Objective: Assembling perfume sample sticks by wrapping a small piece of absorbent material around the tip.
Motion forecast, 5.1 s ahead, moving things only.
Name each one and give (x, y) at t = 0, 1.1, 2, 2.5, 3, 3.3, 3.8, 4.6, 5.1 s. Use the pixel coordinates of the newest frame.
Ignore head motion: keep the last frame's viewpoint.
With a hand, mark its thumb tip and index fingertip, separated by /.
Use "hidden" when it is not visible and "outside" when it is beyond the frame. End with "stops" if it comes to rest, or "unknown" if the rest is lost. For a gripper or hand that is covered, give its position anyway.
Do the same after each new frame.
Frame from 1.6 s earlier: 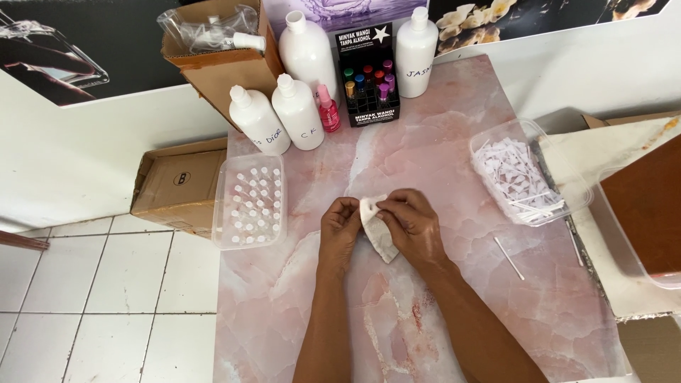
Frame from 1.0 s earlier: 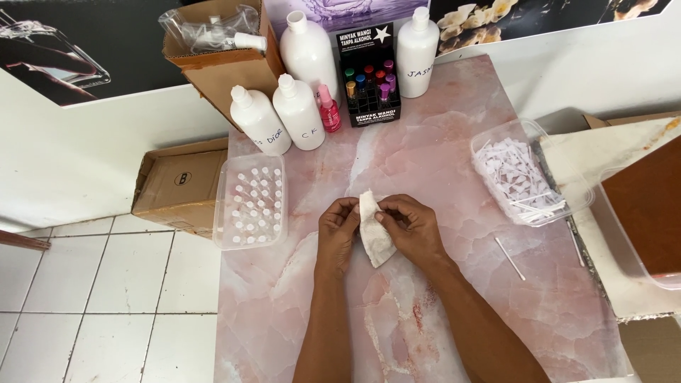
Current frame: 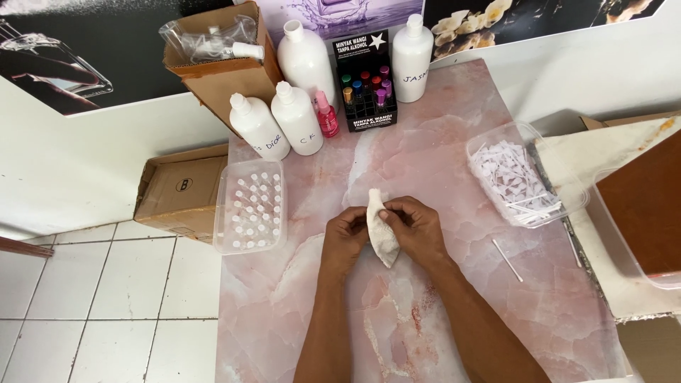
small white cloth: (381, 230) (381, 228) (373, 227) (367, 223) (365, 226) (364, 227) (369, 231) (372, 234) (369, 229)
left hand: (381, 224)/(377, 211) (375, 217)/(377, 207) (373, 212)/(371, 204) (365, 210)/(361, 203) (364, 210)/(363, 205) (363, 210)/(362, 206) (365, 210)/(366, 207) (369, 213)/(368, 207) (371, 218)/(370, 213)
right hand: (381, 211)/(381, 209) (381, 206)/(382, 204) (374, 212)/(371, 200) (372, 218)/(365, 201) (370, 219)/(364, 204) (369, 219)/(363, 207) (371, 221)/(362, 212) (369, 222)/(368, 210) (370, 224)/(365, 216)

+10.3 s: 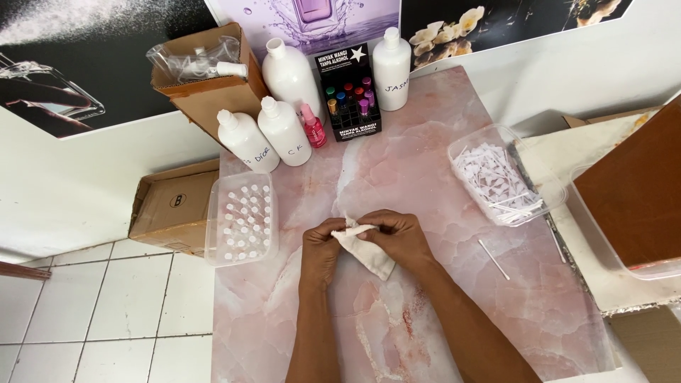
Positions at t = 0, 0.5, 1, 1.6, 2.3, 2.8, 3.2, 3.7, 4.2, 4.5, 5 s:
small white cloth: (363, 248) (370, 245) (362, 246) (368, 244) (369, 247) (370, 239) (378, 223) (371, 235) (357, 258) (368, 252) (352, 234)
left hand: (354, 231)/(351, 224) (360, 235)/(356, 226) (354, 224)/(352, 218) (361, 231)/(357, 225) (358, 222)/(357, 212) (367, 225)/(362, 217) (370, 225)/(368, 214) (359, 223)/(354, 210) (331, 216)/(326, 208) (363, 229)/(360, 217) (352, 222)/(347, 213)
right hand: (358, 235)/(358, 224) (364, 231)/(364, 225) (358, 235)/(358, 221) (362, 226)/(359, 219) (362, 225)/(357, 219) (367, 221)/(362, 213) (382, 204)/(392, 191) (361, 220)/(360, 214) (367, 220)/(357, 222) (368, 216)/(372, 209) (354, 224)/(349, 211)

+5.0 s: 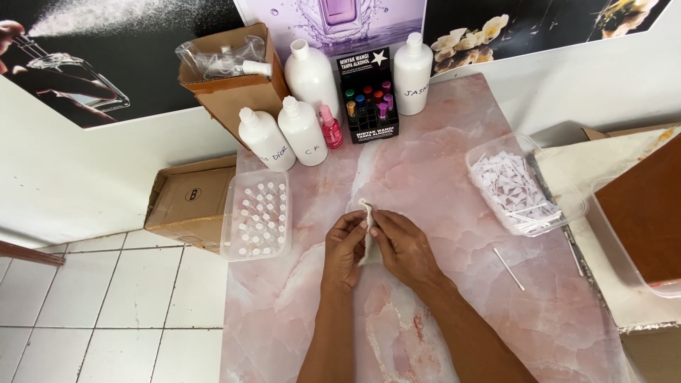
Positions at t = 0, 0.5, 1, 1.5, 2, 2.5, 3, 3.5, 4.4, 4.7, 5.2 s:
small white cloth: (369, 236) (387, 244) (391, 248) (381, 250) (377, 256) (381, 244) (392, 251) (392, 251) (373, 241) (381, 250) (376, 254)
left hand: (368, 224)/(363, 215) (380, 228)/(371, 208) (368, 224)/(368, 221) (370, 223)/(371, 216) (369, 219)/(373, 215) (378, 223)/(379, 215) (379, 228)/(377, 219) (386, 232)/(377, 220) (366, 222)/(362, 215) (380, 231)/(377, 221) (364, 221)/(371, 222)
right hand: (372, 226)/(367, 212) (379, 224)/(373, 214) (376, 229)/(382, 220) (381, 224)/(379, 214) (374, 228)/(372, 225) (385, 214)/(375, 210) (392, 217)/(385, 215) (387, 216)/(383, 211) (381, 223)/(381, 205) (381, 221)/(380, 213) (375, 234)/(374, 224)

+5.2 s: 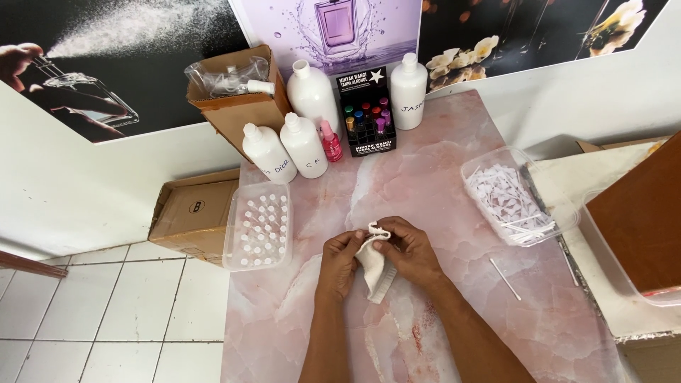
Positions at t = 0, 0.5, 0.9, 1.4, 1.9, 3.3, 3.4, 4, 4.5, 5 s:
small white cloth: (375, 263) (373, 263) (376, 262) (376, 261) (377, 260) (377, 255) (376, 256) (388, 247) (371, 241) (374, 241)
left hand: (363, 230)/(370, 231) (365, 234)/(367, 232) (380, 247)/(372, 236) (370, 237)/(372, 232) (378, 245)/(374, 231) (377, 247)/(370, 239) (377, 247)/(369, 239) (389, 250)/(379, 229) (370, 235)/(362, 225) (368, 233)/(362, 227)
right hand: (374, 243)/(372, 233) (370, 248)/(367, 235) (376, 239)/(375, 232) (373, 244)/(372, 232) (376, 242)/(375, 236) (379, 241)/(377, 235) (377, 245)/(376, 239) (396, 223)/(388, 225) (368, 243)/(365, 232) (372, 236)/(369, 225)

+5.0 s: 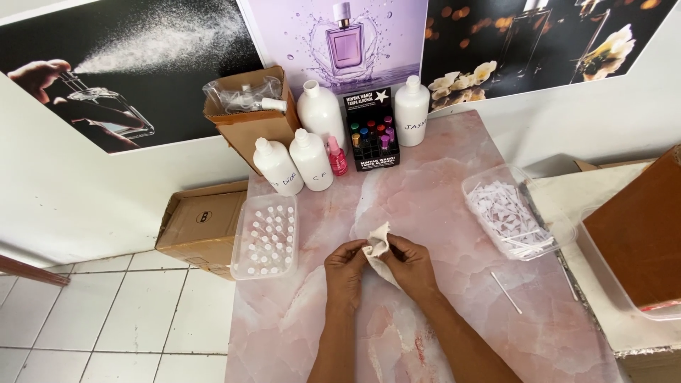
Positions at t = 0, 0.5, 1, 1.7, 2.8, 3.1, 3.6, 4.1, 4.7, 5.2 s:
small white cloth: (379, 253) (383, 256) (380, 264) (373, 256) (379, 248) (371, 243) (366, 253) (405, 304) (413, 316) (413, 316)
small clear glass vial: hidden (363, 244) hidden hidden (340, 242) (361, 243) (357, 256) (376, 272) (387, 275) (384, 244)
thin white swab stick: (507, 293) (507, 293) (507, 293) (507, 293) (507, 293) (507, 293) (507, 293) (507, 293) (500, 288) (416, 236)
left hand: (373, 245)/(367, 239) (365, 245)/(363, 232) (386, 257)/(379, 246) (382, 257)/(368, 239) (354, 239)/(342, 228) (373, 244)/(361, 232) (365, 254)/(355, 243) (387, 271)/(379, 258) (398, 277)/(391, 260) (392, 247)/(389, 233)
right hand: (377, 248)/(374, 237) (383, 241)/(375, 239) (379, 251)/(376, 239) (381, 244)/(375, 235) (379, 248)/(383, 244) (373, 259)/(371, 264) (370, 268)/(365, 272) (417, 296)/(409, 286) (504, 299)/(508, 299) (425, 243)/(427, 244)

